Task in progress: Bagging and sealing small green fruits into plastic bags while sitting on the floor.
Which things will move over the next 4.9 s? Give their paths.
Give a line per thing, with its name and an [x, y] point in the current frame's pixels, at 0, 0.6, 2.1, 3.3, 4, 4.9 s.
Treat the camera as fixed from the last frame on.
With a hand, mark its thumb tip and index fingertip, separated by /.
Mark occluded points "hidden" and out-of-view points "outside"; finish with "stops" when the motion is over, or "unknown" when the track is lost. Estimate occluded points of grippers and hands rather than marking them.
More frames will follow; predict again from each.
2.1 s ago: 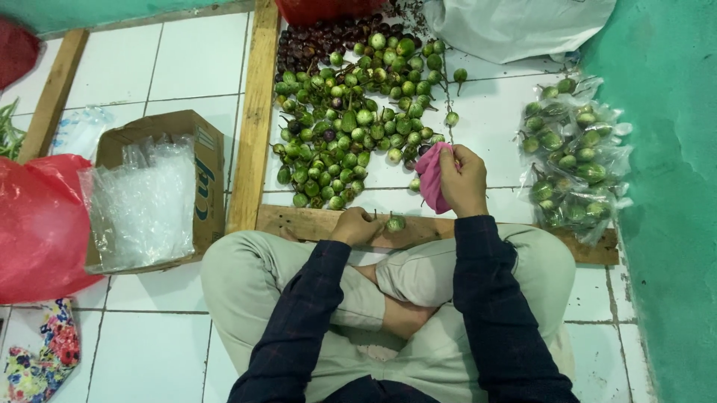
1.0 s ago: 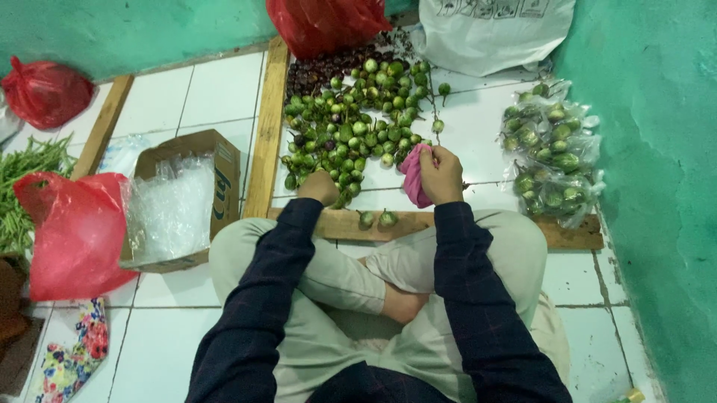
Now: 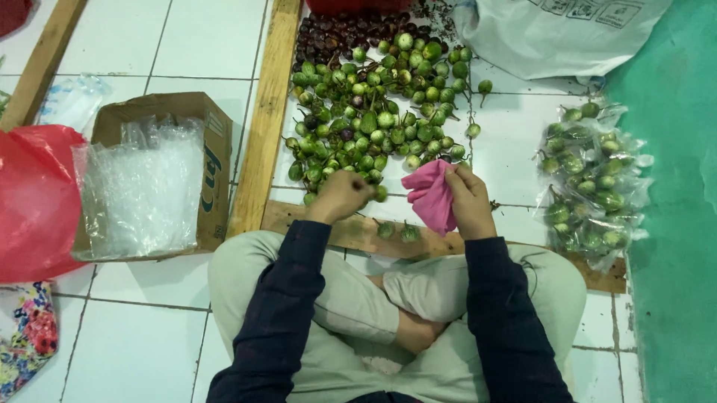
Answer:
pink cloth: [430, 195] [407, 211] [406, 203] [417, 208] [414, 203] [409, 196]
small round green fruit: [379, 193] [401, 198] [403, 180] [416, 181] [410, 178] [402, 179]
left hand: [373, 196]/[369, 199] [395, 186]/[395, 189] [402, 181]/[401, 173] [414, 182]/[415, 162] [407, 182]/[407, 163] [399, 174]/[406, 175]
right hand: [450, 170]/[440, 174] [414, 177]/[411, 198] [408, 181]/[400, 174] [430, 168]/[417, 171] [423, 170]/[413, 170] [405, 186]/[409, 164]

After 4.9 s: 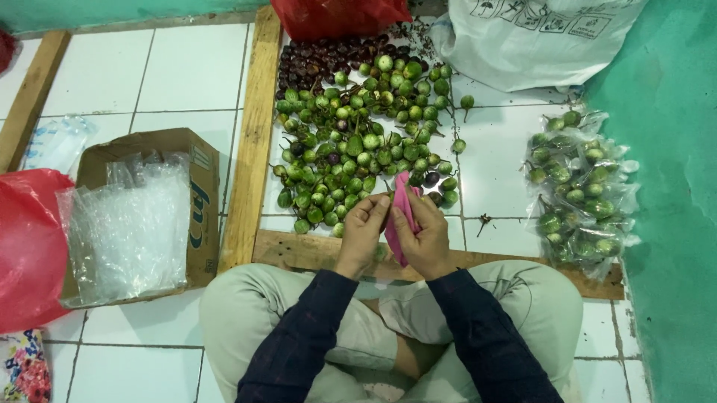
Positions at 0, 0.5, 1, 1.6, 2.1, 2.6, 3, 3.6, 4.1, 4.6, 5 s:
pink cloth: [399, 218] [400, 226] [408, 232] [394, 194] [395, 206] [401, 226] [398, 232] [410, 234] [417, 225] [422, 227] [425, 238]
small round green fruit: [391, 201] [390, 208] [389, 214] [381, 200] [375, 189] [392, 197] [385, 204] [401, 209] [357, 240] [364, 258] hidden
left hand: [388, 196]/[396, 196] [398, 203]/[400, 197] [403, 224]/[396, 211] [378, 196]/[385, 197] [364, 191]/[369, 191] [391, 204]/[390, 189] [378, 199]/[386, 190] [396, 212]/[393, 187] [367, 240]/[357, 237] [365, 268]/[361, 254] [353, 264]/[352, 251]
right hand: [395, 209]/[397, 187] [407, 202]/[398, 197] [396, 209]/[397, 204] [387, 206]/[382, 196] [391, 208]/[389, 204] [399, 201]/[396, 184] [392, 205]/[389, 188] [411, 192]/[396, 197] [424, 192]/[415, 202] [424, 192]/[417, 197] [412, 212]/[415, 209]

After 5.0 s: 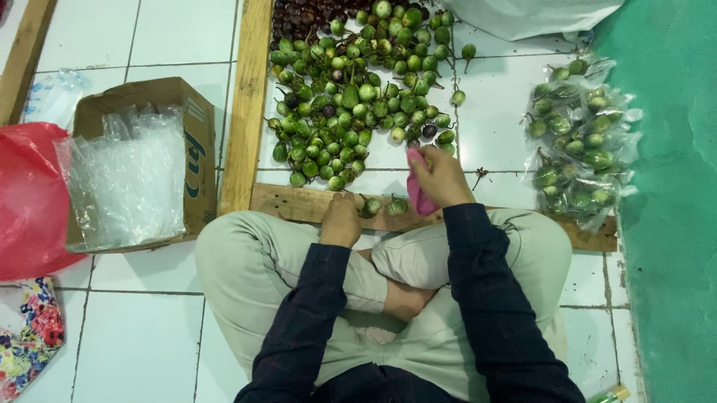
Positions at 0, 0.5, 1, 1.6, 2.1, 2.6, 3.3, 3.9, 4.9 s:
small clear plastic bag: hidden hidden hidden hidden hidden hidden hidden outside [343, 114]
left hand: [348, 216]/[348, 205] [353, 210]/[347, 201] [342, 217]/[328, 200] [207, 210]/[195, 197] [98, 208]/[72, 204] [87, 189]/[75, 182] [140, 199]/[112, 205] [66, 186]/[60, 172] [375, 170]/[361, 134]
right hand: [406, 159]/[409, 158] [411, 178]/[424, 161] [426, 178]/[447, 159] [279, 219]/[284, 207] [171, 260]/[179, 245] [148, 254]/[165, 239] [158, 253]/[165, 240] [148, 250]/[159, 243] [387, 120]/[387, 105]

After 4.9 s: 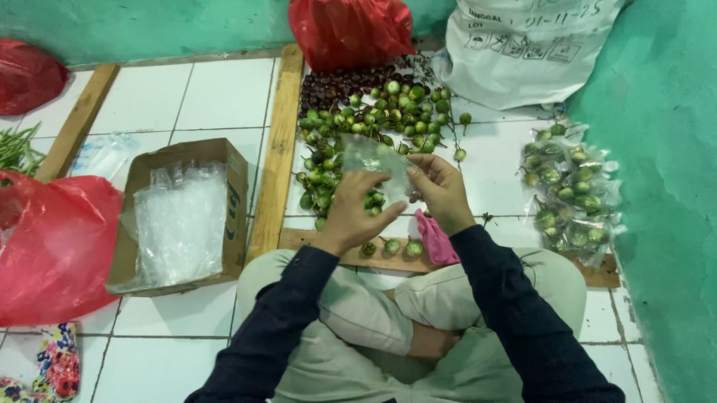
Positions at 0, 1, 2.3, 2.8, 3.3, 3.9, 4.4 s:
small round green fruit: [413, 249] [413, 249] [413, 249] [414, 243] [414, 191] [411, 191] [398, 193]
small clear plastic bag: [375, 166] [402, 207] [395, 187] [396, 184] [399, 178] [400, 181] [400, 196]
left hand: [405, 210]/[391, 181] [394, 191]/[398, 191] [384, 188]/[381, 190] [384, 187]/[383, 188] [395, 187]/[395, 188] [399, 195]/[399, 193] [387, 192]/[389, 192]
right hand: [410, 170]/[409, 159] [408, 201]/[411, 200] [410, 230]/[418, 216] [411, 257]/[412, 242] [412, 193]/[412, 190] [408, 191]/[418, 189] [408, 190]/[412, 194]

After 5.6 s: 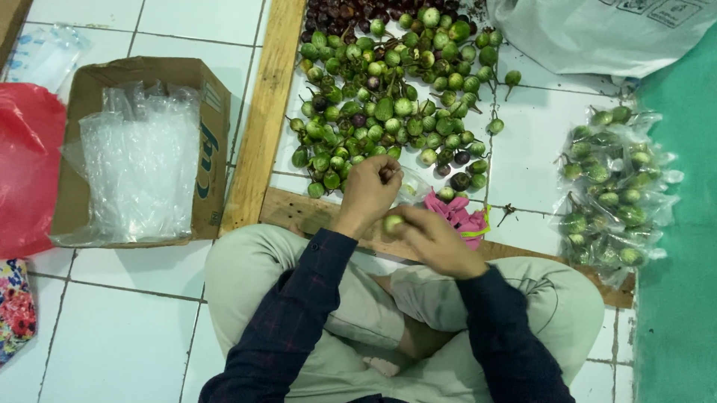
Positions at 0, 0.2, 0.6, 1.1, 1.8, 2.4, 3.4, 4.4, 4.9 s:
small round green fruit: [393, 225] [418, 194] [418, 187] [416, 187] hidden hidden hidden hidden hidden
small round green fruit: hidden [393, 228] [393, 228] [393, 228] [392, 230] [420, 209] hidden hidden hidden
left hand: [400, 176]/[400, 173] [401, 177]/[402, 175] [407, 178]/[408, 181] [409, 173]/[410, 174] [403, 175]/[402, 176] [402, 176]/[402, 176] [403, 189]/[402, 184] [397, 187]/[403, 174] [404, 194]/[412, 179]
right hand: [397, 230]/[382, 217] [423, 201]/[411, 186] [414, 190]/[416, 180] [423, 182]/[423, 176] [391, 243]/[390, 226] [416, 219]/[411, 198] [422, 205]/[419, 195] [427, 198]/[427, 191] [408, 199]/[411, 199]

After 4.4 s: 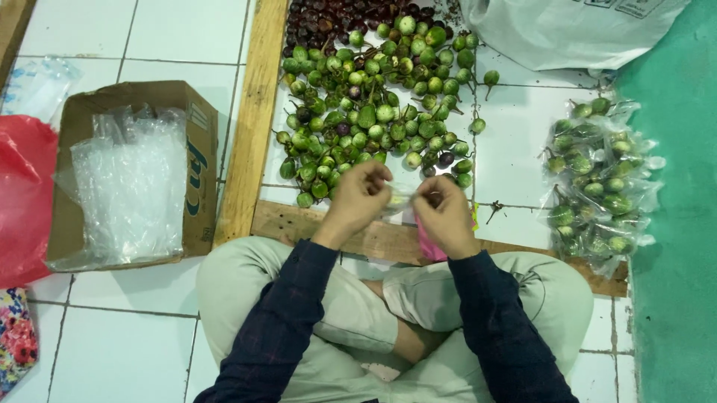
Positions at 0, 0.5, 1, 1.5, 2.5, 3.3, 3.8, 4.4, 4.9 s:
small clear plastic bag: [400, 200] [399, 200] [399, 199] [406, 198] [407, 201] [434, 188] [433, 167] [417, 213] [416, 195]
left hand: [386, 192]/[391, 178] [393, 198]/[399, 183] [387, 183]/[387, 174] [390, 195]/[392, 190] [401, 195]/[407, 186] [400, 205]/[407, 217] [412, 188]/[420, 179] [416, 204]/[425, 194] [403, 188]/[405, 179]
right hand: [417, 200]/[416, 194] [398, 202]/[401, 202] [409, 204]/[411, 195] [423, 193]/[430, 198] [401, 208]/[409, 198] [451, 193]/[441, 150] [436, 203]/[431, 217] [416, 197]/[418, 177] [410, 200]/[427, 160]

